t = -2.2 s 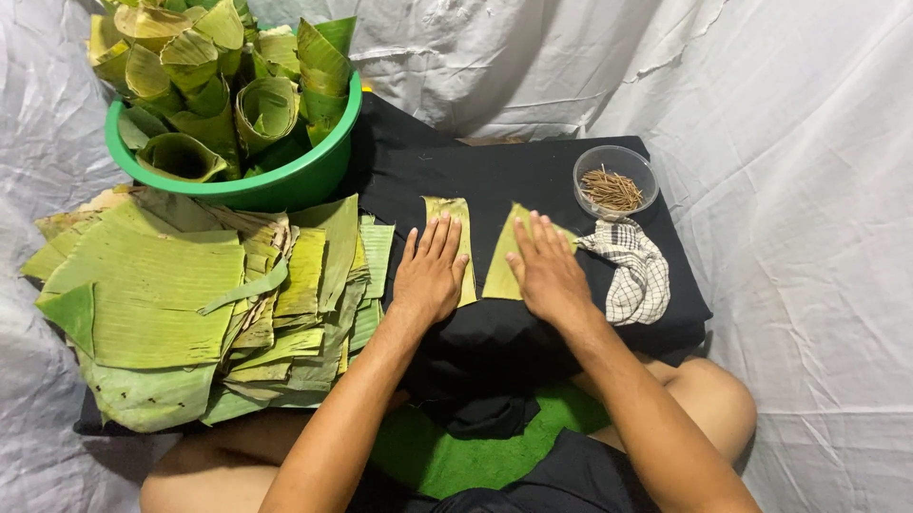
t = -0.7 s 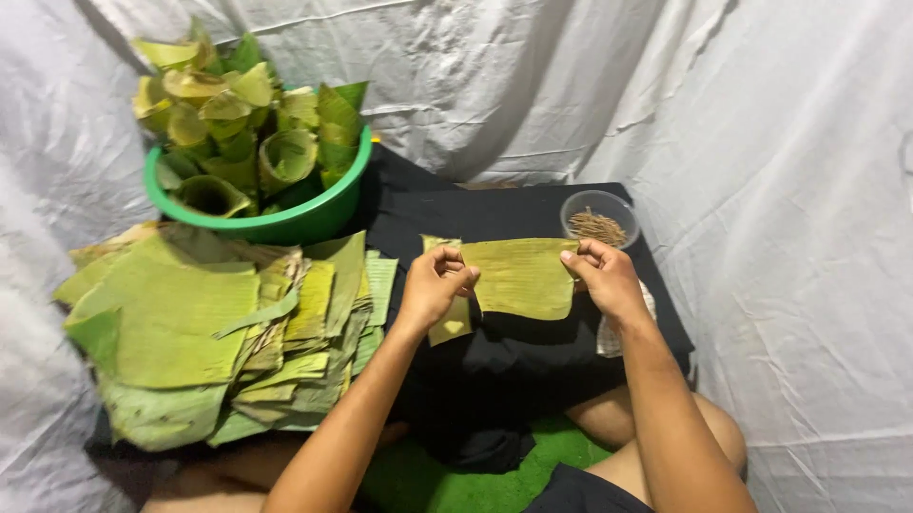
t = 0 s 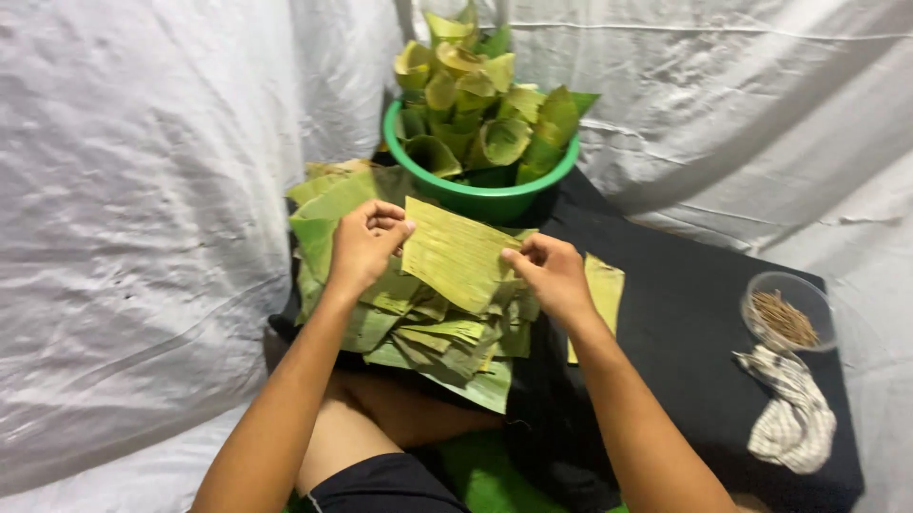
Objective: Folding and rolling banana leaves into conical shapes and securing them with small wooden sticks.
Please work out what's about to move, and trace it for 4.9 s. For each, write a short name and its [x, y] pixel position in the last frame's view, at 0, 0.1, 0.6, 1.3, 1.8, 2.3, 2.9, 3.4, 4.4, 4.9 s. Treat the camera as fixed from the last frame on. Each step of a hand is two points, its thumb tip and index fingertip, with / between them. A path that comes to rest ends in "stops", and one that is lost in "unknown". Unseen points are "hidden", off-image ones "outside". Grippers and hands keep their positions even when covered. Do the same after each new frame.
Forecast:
wide banana leaf piece: [459, 255] [426, 247] [399, 268] stops
narrow banana leaf strip: [599, 306] [599, 306] [599, 306] [599, 306] [598, 325] [627, 310] [659, 321] [656, 331] [661, 331] [666, 332]
left hand: [410, 228]/[403, 218] [378, 220]/[369, 210] [363, 260]/[353, 248] [591, 264]/[594, 253] [616, 284]/[611, 275] [621, 257]/[620, 252] [615, 297]/[608, 300] [611, 310]/[602, 302] stops
right hand: [507, 256]/[516, 260] [475, 250]/[485, 253] [442, 262]/[458, 262] [619, 339]/[636, 354] [612, 367]/[634, 376] [650, 352]/[656, 351] [718, 328]/[719, 330] [709, 335]/[725, 337] [723, 343]/[739, 337] [825, 423]/[813, 392]

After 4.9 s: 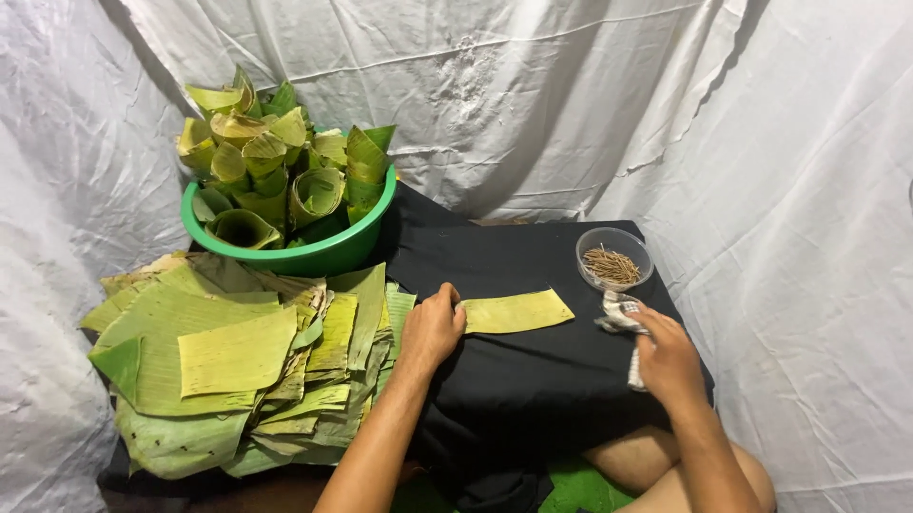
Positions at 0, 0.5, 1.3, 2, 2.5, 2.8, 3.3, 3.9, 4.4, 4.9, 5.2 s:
white checkered cloth: [628, 325] [560, 276] [474, 319] [542, 308] [521, 297] [464, 323] [503, 331] [569, 318] [602, 327] [622, 340] [622, 340]
right hand: [645, 337]/[629, 317] [581, 291]/[561, 260] [489, 330]/[472, 306] [560, 323]/[542, 297] [546, 309]/[520, 279] [473, 354]/[465, 313] [531, 352]/[508, 318] [591, 331]/[570, 297] [609, 341]/[607, 317] [561, 308]/[565, 305] [564, 312]/[561, 309]

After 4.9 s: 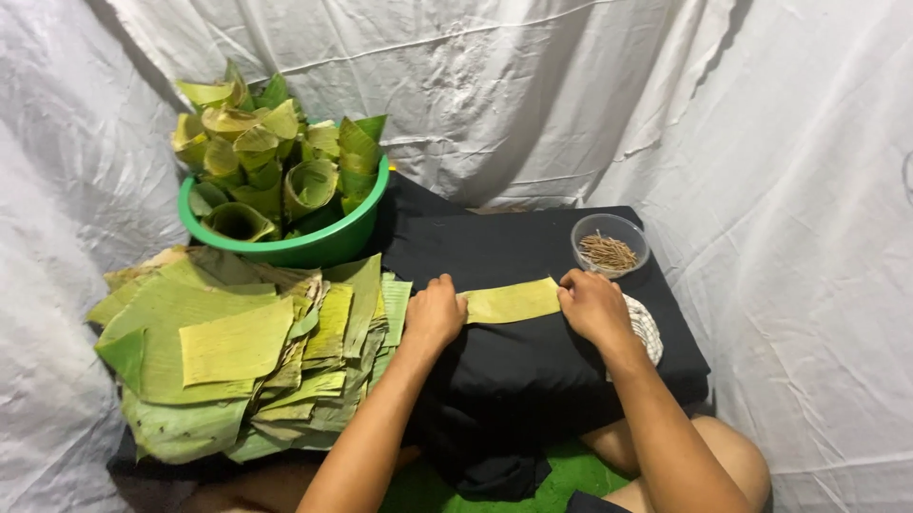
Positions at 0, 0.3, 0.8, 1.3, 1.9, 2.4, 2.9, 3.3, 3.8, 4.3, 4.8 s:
wide banana leaf piece: [235, 346] [235, 346] [235, 346] [235, 346] [235, 346] [247, 339] [282, 320] [407, 276] [495, 314] stops
narrow banana leaf strip: [511, 302] [510, 303] [439, 270] [218, 295] [212, 308] stops
white checkered cloth: [641, 332] [641, 332] [641, 332] [641, 332] [641, 332] [641, 332] [641, 332] [641, 332] [641, 332] [618, 319] [599, 316]
left hand: [458, 301]/[446, 292] [455, 300]/[451, 296] [365, 261]/[368, 251] [133, 294]/[134, 284] [149, 327]/[140, 305] [199, 344]/[190, 373] [228, 340]/[232, 351] [354, 283]/[353, 295] [452, 313]/[445, 324] [465, 327]/[453, 297] [471, 340]/[453, 308]
right hand: [559, 292]/[562, 289] [562, 296]/[559, 293] [501, 272]/[498, 268] [292, 286]/[297, 294] [264, 296]/[280, 296] [283, 316]/[305, 322] [331, 295]/[342, 315] [455, 264]/[459, 283] [534, 308]/[548, 320] [570, 316]/[578, 299] [611, 324]/[596, 305]

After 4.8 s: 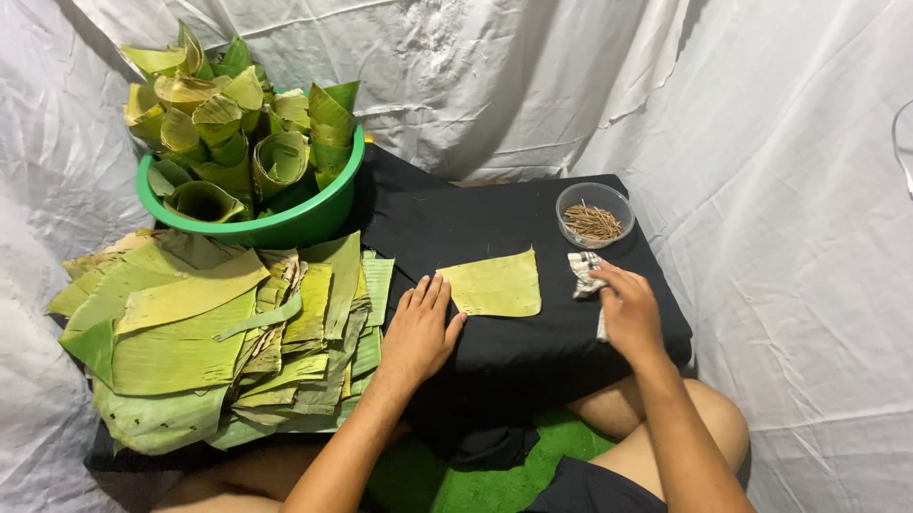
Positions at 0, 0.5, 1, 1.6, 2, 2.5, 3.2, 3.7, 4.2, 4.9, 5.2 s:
white checkered cloth: [592, 286] [528, 234] [434, 282] [483, 277] [513, 268] [548, 260] [444, 290] [475, 292] [521, 285] [585, 263] [470, 283]
right hand: [605, 294]/[589, 276] [551, 243]/[530, 219] [452, 293]/[427, 277] [502, 288]/[482, 271] [531, 282]/[512, 263] [563, 271]/[547, 256] [465, 316]/[444, 286] [494, 309]/[475, 286] [539, 302]/[518, 277] [608, 270]/[585, 247] [504, 295]/[467, 265]

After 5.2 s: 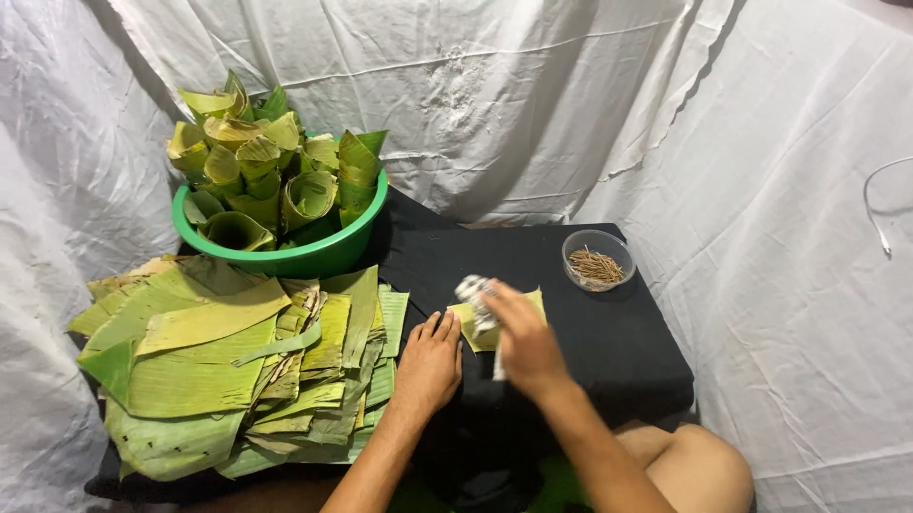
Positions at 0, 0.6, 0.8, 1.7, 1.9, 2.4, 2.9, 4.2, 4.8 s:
wide banana leaf piece: [499, 322] [503, 321] [503, 322] [505, 323] [504, 322] [502, 318] [500, 323] [503, 260] [507, 322]
white checkered cloth: [482, 313] [471, 344] [488, 345] [586, 313] [606, 310] [597, 319] [622, 336] [622, 336] [604, 327]
left hand: [461, 347]/[457, 320] [455, 351]/[456, 329] [456, 350]/[457, 321] [453, 351]/[457, 319] [452, 351]/[458, 319] [455, 314]/[451, 312] [448, 316]/[444, 306] [451, 280]/[462, 269] [460, 338]/[463, 321]
right hand: [515, 326]/[481, 296] [492, 353]/[472, 326] [510, 355]/[491, 330] [606, 328]/[585, 298] [621, 328]/[606, 296] [567, 301]/[572, 287] [541, 300]/[534, 292] [560, 268]/[547, 264] [582, 332]/[569, 310]

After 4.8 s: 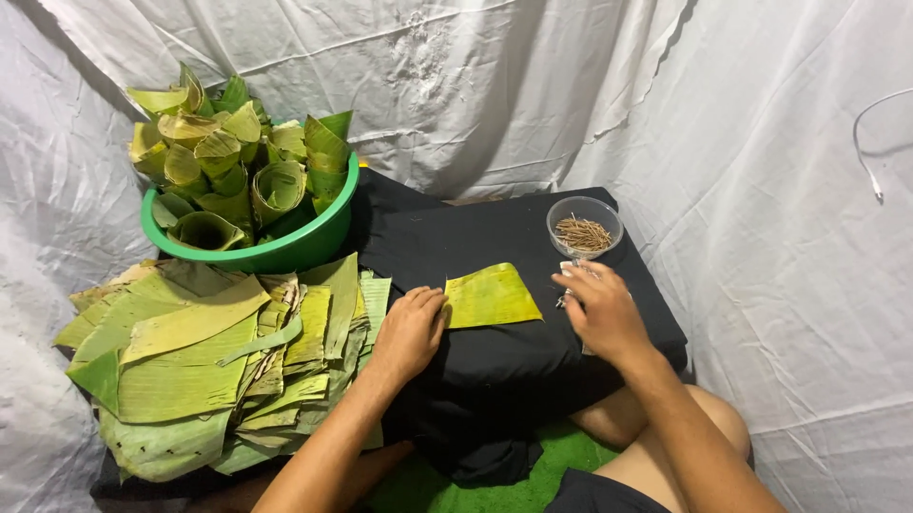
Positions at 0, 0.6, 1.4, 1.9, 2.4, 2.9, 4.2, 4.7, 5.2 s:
white checkered cloth: [582, 295] [586, 292] [429, 286] [433, 288] [483, 279] [511, 275] [473, 300] [508, 290] [535, 263]
right hand: [568, 299]/[553, 279] [598, 292]/[586, 273] [449, 290]/[432, 270] [456, 302]/[437, 279] [505, 293]/[485, 269] [534, 287]/[512, 264] [495, 310]/[468, 290] [533, 303]/[506, 281] [561, 273]/[538, 249]

